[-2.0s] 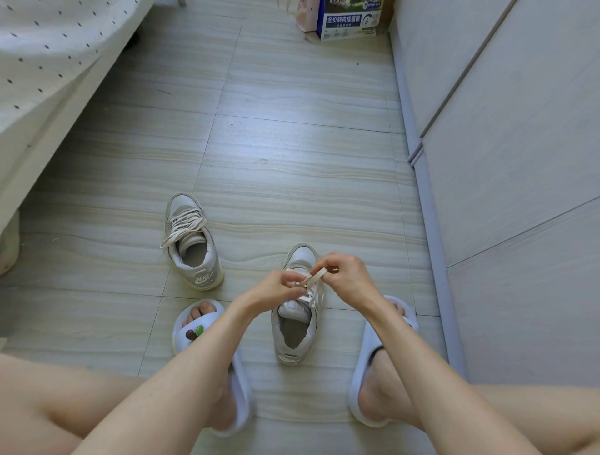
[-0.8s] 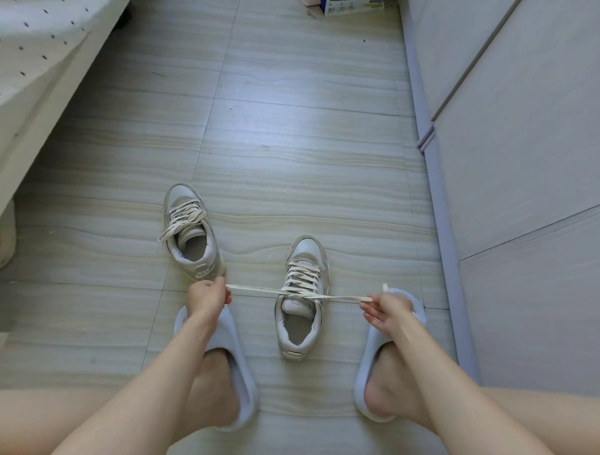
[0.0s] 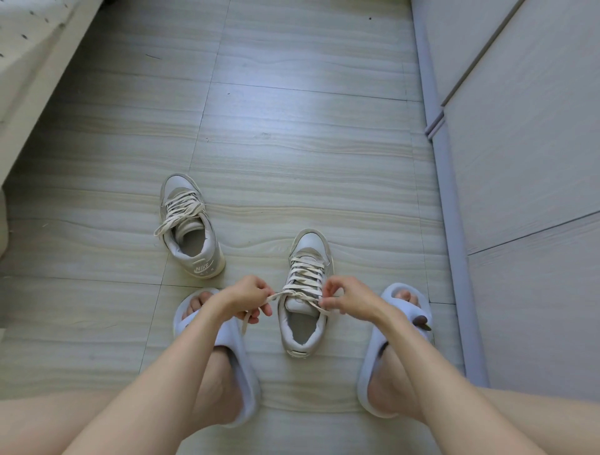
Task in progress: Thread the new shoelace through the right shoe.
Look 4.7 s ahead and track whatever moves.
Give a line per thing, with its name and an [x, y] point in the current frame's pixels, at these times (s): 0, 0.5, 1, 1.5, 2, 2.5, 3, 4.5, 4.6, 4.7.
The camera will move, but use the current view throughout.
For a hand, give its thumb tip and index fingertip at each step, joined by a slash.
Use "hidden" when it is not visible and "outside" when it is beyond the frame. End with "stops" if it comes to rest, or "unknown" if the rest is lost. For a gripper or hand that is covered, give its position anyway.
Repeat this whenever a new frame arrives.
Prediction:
left hand: [266, 291]/[274, 298] [278, 281]/[279, 295] [264, 301]/[272, 309] [296, 278]/[300, 273] [288, 278]/[291, 273] [285, 280]/[288, 279] [282, 281]/[296, 276] [269, 285]/[270, 285] stops
right hand: [319, 303]/[322, 299] [327, 308]/[333, 308] [343, 309]/[340, 310] [313, 278]/[315, 277] [323, 284]/[332, 299] [326, 274]/[327, 275] [297, 281]/[299, 279] [325, 297]/[330, 297] [325, 294]/[331, 296] [318, 304]/[327, 299]

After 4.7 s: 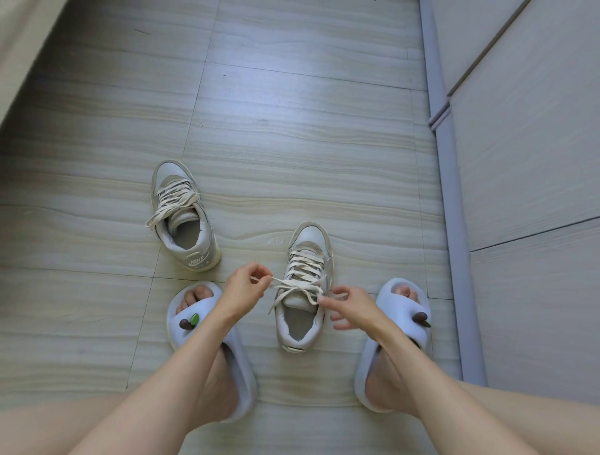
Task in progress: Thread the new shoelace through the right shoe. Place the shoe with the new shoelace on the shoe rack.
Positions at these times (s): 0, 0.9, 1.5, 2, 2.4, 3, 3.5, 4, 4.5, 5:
white and grey sneaker: [304, 287] [292, 214] [278, 228] [205, 134] outside hidden hidden hidden hidden hidden
white and grey sneaker: [185, 216] [181, 219] [160, 256] [65, 142] hidden hidden hidden hidden hidden hidden
cream shoelace: [301, 281] [292, 203] [260, 169] [154, 70] outside hidden hidden hidden hidden hidden
left hand: [268, 276]/[269, 277] [205, 267]/[199, 259] [130, 189]/[111, 213] [52, 60]/[38, 85] unknown
right hand: [317, 300]/[326, 295] [256, 261]/[267, 246] [245, 186]/[276, 189] [186, 118]/[207, 98] outside unknown

